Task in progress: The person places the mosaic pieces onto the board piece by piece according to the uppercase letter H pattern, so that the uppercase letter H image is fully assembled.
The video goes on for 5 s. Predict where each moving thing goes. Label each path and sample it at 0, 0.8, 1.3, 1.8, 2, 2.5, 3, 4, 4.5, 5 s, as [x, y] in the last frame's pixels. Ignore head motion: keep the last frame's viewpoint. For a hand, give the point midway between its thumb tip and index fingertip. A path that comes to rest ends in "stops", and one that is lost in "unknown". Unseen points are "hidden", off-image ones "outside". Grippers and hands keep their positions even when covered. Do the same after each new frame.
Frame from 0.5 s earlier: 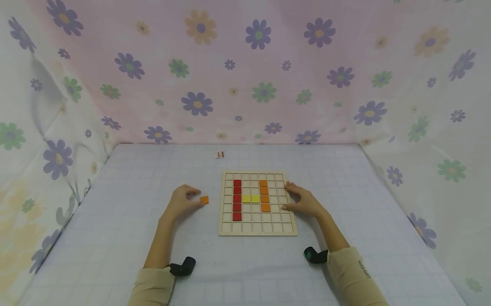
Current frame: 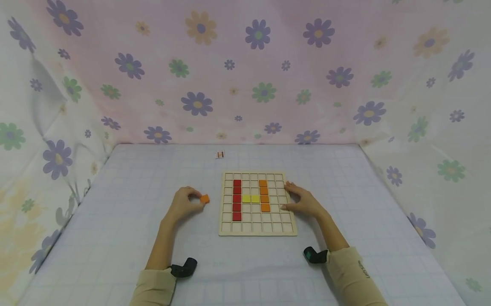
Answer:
orange square mosaic tile: [205, 199] [238, 196] [264, 207] [271, 212] [271, 213] [270, 215] [268, 217] stops
left hand: [206, 202] [240, 199] [266, 208] [273, 214] [275, 214] [275, 216] [273, 218] stops

